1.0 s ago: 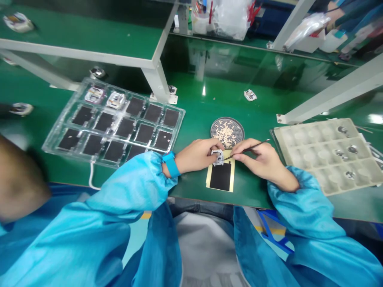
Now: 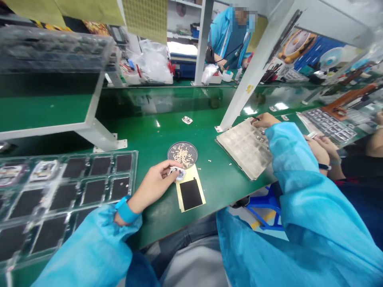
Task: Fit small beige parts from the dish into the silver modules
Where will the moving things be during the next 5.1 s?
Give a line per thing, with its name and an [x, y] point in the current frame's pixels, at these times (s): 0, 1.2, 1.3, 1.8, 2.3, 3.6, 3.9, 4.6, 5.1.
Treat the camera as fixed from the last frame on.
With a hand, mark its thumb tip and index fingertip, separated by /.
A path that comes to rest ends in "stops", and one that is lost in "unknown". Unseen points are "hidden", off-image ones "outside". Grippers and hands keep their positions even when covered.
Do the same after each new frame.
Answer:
black tweezers: [256, 118] [198, 140] [192, 154] [196, 150] [188, 157] [193, 155] [193, 155] [193, 155] [190, 157]
silver-white module: [178, 173] [177, 174] [181, 182] [176, 171] [173, 163] [175, 161] stops
small dark and silver insert: hidden [189, 157] [178, 165] [178, 160] [169, 168] [171, 163] [172, 163] stops
left hand: [180, 171]/[183, 167] [184, 173]/[183, 168] [185, 172]/[185, 173] [172, 159]/[182, 164] [167, 160]/[174, 155] [179, 167]/[176, 153] [179, 167]/[176, 153] [172, 160]/[176, 155] [179, 167]/[181, 158]
right hand: [251, 121]/[254, 120] [194, 151]/[189, 150] [184, 161]/[179, 160] [183, 158]/[187, 156] [178, 166]/[184, 172] [180, 162]/[182, 156] [179, 162]/[183, 157] [180, 161]/[185, 162] [176, 164]/[181, 165]

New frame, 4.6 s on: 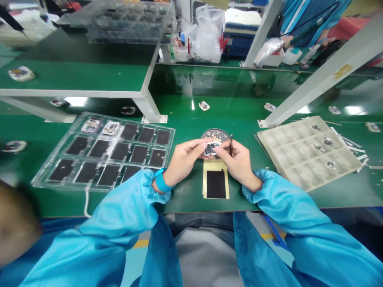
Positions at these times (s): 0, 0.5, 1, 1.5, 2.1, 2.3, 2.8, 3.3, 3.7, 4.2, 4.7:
black tweezers: [231, 145] [227, 147] [228, 143] [230, 146] [229, 150] [226, 151] [225, 150] [223, 150] [231, 139] [228, 151] [233, 151]
silver-white module: [211, 148] [212, 149] [213, 148] [212, 152] [211, 153] [210, 154] [211, 154] [210, 153] [177, 105] [173, 106] [163, 109]
silver-white module: [204, 105] [204, 105] [204, 105] [204, 105] [204, 105] [204, 105] [204, 105] [204, 105] [204, 105] [186, 108] [209, 129]
left hand: [209, 144]/[213, 140] [214, 154]/[217, 145] [212, 154]/[216, 147] [211, 155]/[215, 148] [211, 156]/[215, 152] [211, 157]/[215, 153] [211, 156]/[215, 152] [211, 157]/[214, 154] [178, 107]/[174, 105] [189, 111]/[181, 105] [213, 136]/[205, 121]
right hand: [215, 148]/[219, 150] [211, 150]/[214, 152] [212, 148]/[218, 152] [217, 147]/[214, 146] [219, 151]/[218, 149] [218, 155]/[217, 151] [217, 156]/[217, 151] [217, 155]/[214, 151] [226, 139]/[222, 139] [222, 155]/[223, 155] [225, 157]/[226, 156]

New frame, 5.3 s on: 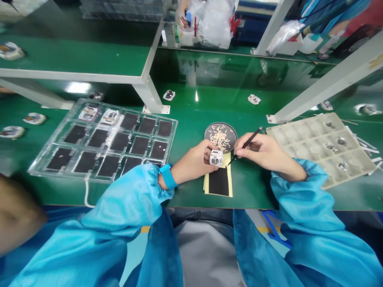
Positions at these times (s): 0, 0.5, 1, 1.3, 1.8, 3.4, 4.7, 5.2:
black tweezers: [245, 145] [270, 141] [255, 150] [254, 152] [251, 153] [346, 116] [231, 138] [233, 136]
silver-white module: [216, 157] [215, 154] [213, 154] [213, 154] [213, 154] [229, 146] [213, 143] [216, 142]
small dark and silver insert: [330, 125] [330, 125] [330, 125] [330, 125] [330, 125] hidden [215, 142] [214, 142]
left hand: [218, 170]/[217, 152] [223, 154]/[216, 147] [219, 151]/[214, 146] [218, 151]/[213, 147] [217, 152]/[213, 147] [222, 150]/[214, 137] [209, 141]/[214, 133] [217, 148]/[218, 133]
right hand: [236, 154]/[238, 151] [253, 144]/[257, 143] [236, 154]/[239, 152] [235, 155]/[237, 153] [234, 156]/[234, 156] [329, 119]/[337, 124] [217, 144]/[222, 153] [220, 139]/[227, 152]

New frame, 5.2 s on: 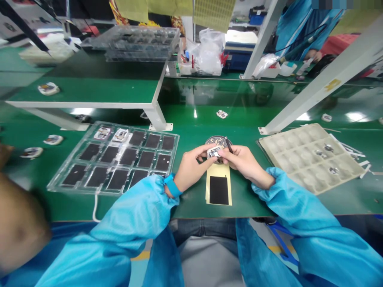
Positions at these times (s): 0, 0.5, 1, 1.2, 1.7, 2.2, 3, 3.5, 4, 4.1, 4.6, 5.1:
black tweezers: [229, 147] [230, 148] [230, 148] [230, 148] [233, 145] [235, 147] [227, 149] [247, 141] [235, 155] [236, 153] [234, 155] [236, 153]
silver-white module: [214, 152] [215, 150] [215, 152] [214, 151] [213, 150] [214, 153] [216, 147] [184, 113] [185, 117] stops
silver-white module: [222, 114] [222, 114] [222, 114] [222, 114] [222, 114] [222, 114] [222, 114] [222, 114] [212, 145] [214, 154] [211, 167] [210, 170]
left hand: [216, 158]/[216, 145] [218, 159]/[217, 144] [216, 156]/[217, 151] [215, 155]/[217, 150] [211, 153]/[216, 147] [212, 155]/[217, 150] [210, 145]/[215, 140] [211, 116]/[202, 111] [217, 156]/[213, 137] [220, 162]/[216, 148] [215, 168]/[215, 163] [213, 171]/[215, 167]
right hand: [218, 150]/[225, 162] [217, 154]/[223, 150] [215, 154]/[216, 153] [214, 154]/[218, 153] [217, 149]/[219, 144] [222, 151]/[222, 150] [222, 152]/[220, 148] [244, 135]/[235, 148] [225, 162]/[229, 160] [227, 163]/[230, 159] [228, 164]/[229, 159] [227, 159]/[230, 155]

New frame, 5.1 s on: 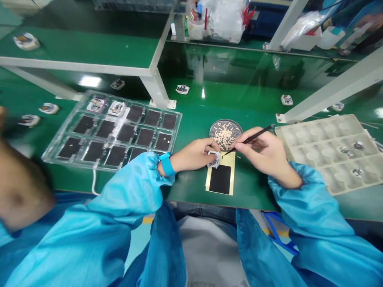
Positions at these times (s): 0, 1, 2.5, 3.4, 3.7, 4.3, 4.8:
black tweezers: [247, 141] [240, 149] [258, 148] [376, 144] [303, 127] [241, 140] [240, 137]
silver-white module: [214, 159] [213, 158] [225, 145] [230, 154] [223, 151] [220, 138] [219, 138]
small dark and silver insert: [345, 150] [345, 150] [345, 150] [359, 147] [271, 139] [222, 142] [220, 140]
left hand: [216, 158]/[219, 154] [215, 156]/[219, 152] [221, 137]/[221, 134] [229, 151]/[224, 147] [227, 145]/[222, 144] [214, 138]/[221, 130] [218, 142]/[222, 131]
right hand: [235, 147]/[239, 143] [228, 155]/[227, 152] [262, 145]/[257, 145] [350, 147]/[359, 143] [279, 135]/[280, 135] [227, 142]/[233, 137] [225, 141]/[233, 140]

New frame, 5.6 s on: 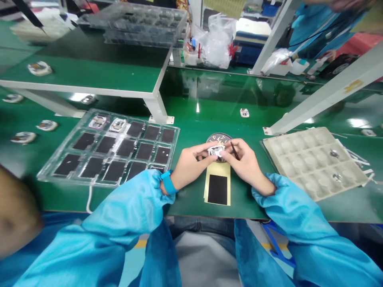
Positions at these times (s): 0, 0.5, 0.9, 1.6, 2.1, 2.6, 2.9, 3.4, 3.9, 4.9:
black tweezers: [234, 150] [234, 151] [229, 152] [231, 147] [233, 154] [228, 152] [237, 144] [251, 141] [233, 156] [240, 157]
silver-white module: [216, 151] [218, 152] [218, 154] [218, 152] [214, 155] [213, 154] [211, 153] [179, 102] stops
silver-white module: [244, 112] [244, 112] [244, 112] [244, 112] [244, 112] [244, 112] [244, 112] [244, 112] [224, 113] [206, 164]
left hand: [217, 157]/[217, 143] [220, 159]/[220, 144] [218, 159]/[222, 148] [216, 157]/[223, 147] [212, 157]/[220, 144] [212, 157]/[218, 148] [209, 156]/[214, 149] [215, 113]/[211, 100] [230, 121]/[222, 111] [210, 163]/[208, 158]
right hand: [221, 153]/[225, 147] [219, 156]/[220, 149] [215, 158]/[216, 155] [214, 153]/[217, 154] [221, 155]/[221, 154] [222, 155]/[220, 153] [231, 144]/[229, 145] [248, 135]/[243, 144] [226, 160]/[227, 157] [226, 162]/[229, 159]

